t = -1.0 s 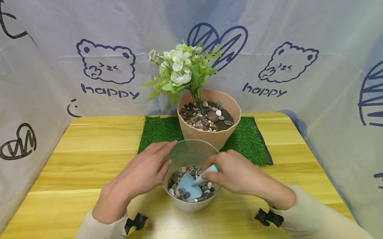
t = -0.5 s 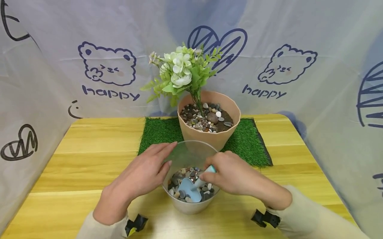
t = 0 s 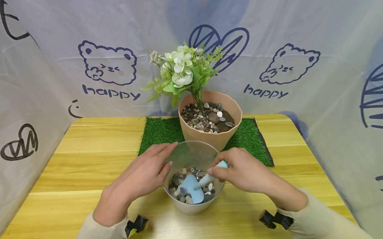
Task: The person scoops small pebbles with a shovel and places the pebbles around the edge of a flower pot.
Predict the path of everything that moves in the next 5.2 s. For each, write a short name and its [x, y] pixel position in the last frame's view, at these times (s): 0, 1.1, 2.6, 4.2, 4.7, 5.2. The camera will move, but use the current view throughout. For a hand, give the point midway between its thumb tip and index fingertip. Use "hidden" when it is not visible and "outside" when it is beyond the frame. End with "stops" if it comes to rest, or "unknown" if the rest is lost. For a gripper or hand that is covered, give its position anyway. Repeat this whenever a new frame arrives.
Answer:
light blue garden shovel: [197, 186] [203, 180] [250, 118] [249, 113] [232, 122] [199, 167]
right hand: [208, 171] [224, 161] [269, 110] [266, 106] [255, 114] [209, 160]

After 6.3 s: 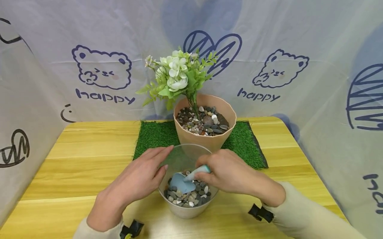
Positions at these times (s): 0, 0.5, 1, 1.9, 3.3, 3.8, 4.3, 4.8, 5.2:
light blue garden shovel: [187, 179] [189, 186] [192, 189] [199, 184] [209, 175] [238, 126] [251, 108] [252, 106] [246, 106]
right hand: [194, 171] [196, 174] [202, 173] [215, 165] [231, 155] [260, 118] [267, 101] [264, 101] [257, 103]

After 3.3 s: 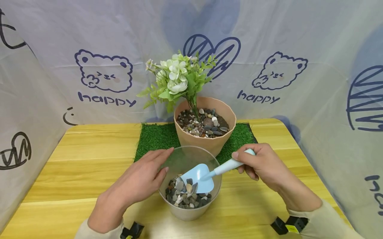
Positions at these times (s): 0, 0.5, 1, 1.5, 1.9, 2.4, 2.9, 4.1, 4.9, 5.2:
light blue garden shovel: [209, 176] [237, 127] [250, 109] [251, 108] [245, 108] [227, 122] [201, 167] [185, 182] [194, 180] [190, 183]
right hand: [231, 157] [259, 119] [266, 103] [263, 103] [256, 105] [247, 116] [210, 162] [193, 178] [200, 175] [197, 175]

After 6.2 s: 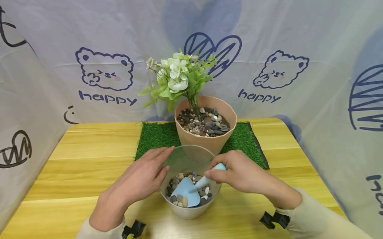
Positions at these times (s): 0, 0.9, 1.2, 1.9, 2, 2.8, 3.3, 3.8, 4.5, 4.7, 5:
light blue garden shovel: [193, 189] [197, 187] [199, 184] [203, 182] [204, 181] [221, 155] [247, 119] [257, 110] [252, 108] [249, 109] [242, 112]
right hand: [205, 173] [214, 170] [217, 167] [222, 164] [223, 162] [245, 140] [267, 111] [274, 103] [265, 102] [262, 104] [258, 108]

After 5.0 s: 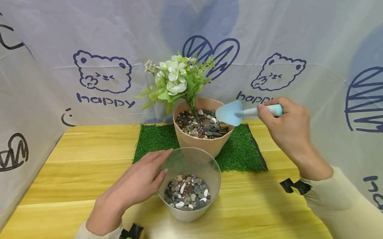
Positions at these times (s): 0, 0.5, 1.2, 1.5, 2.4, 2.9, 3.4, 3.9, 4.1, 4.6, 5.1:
light blue garden shovel: [241, 114] [205, 155] [197, 170] [195, 175] [199, 179] [201, 177] [199, 184] [199, 185] [199, 185] [198, 185] [195, 188]
right hand: [256, 110] [216, 149] [205, 171] [203, 174] [203, 173] [203, 170] [201, 170] [202, 169] [203, 170] [203, 171] [202, 174]

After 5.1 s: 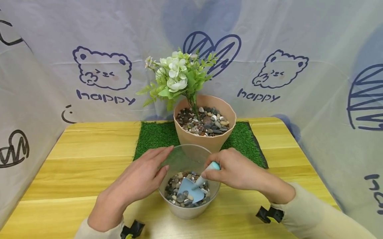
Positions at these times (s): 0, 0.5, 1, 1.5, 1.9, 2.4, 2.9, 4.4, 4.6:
light blue garden shovel: [196, 186] [195, 186] [196, 190] [197, 190] [194, 189] [196, 182] [198, 180] [233, 130] [243, 121]
right hand: [203, 172] [203, 173] [202, 177] [203, 175] [207, 172] [213, 165] [217, 162] [256, 122] [261, 113]

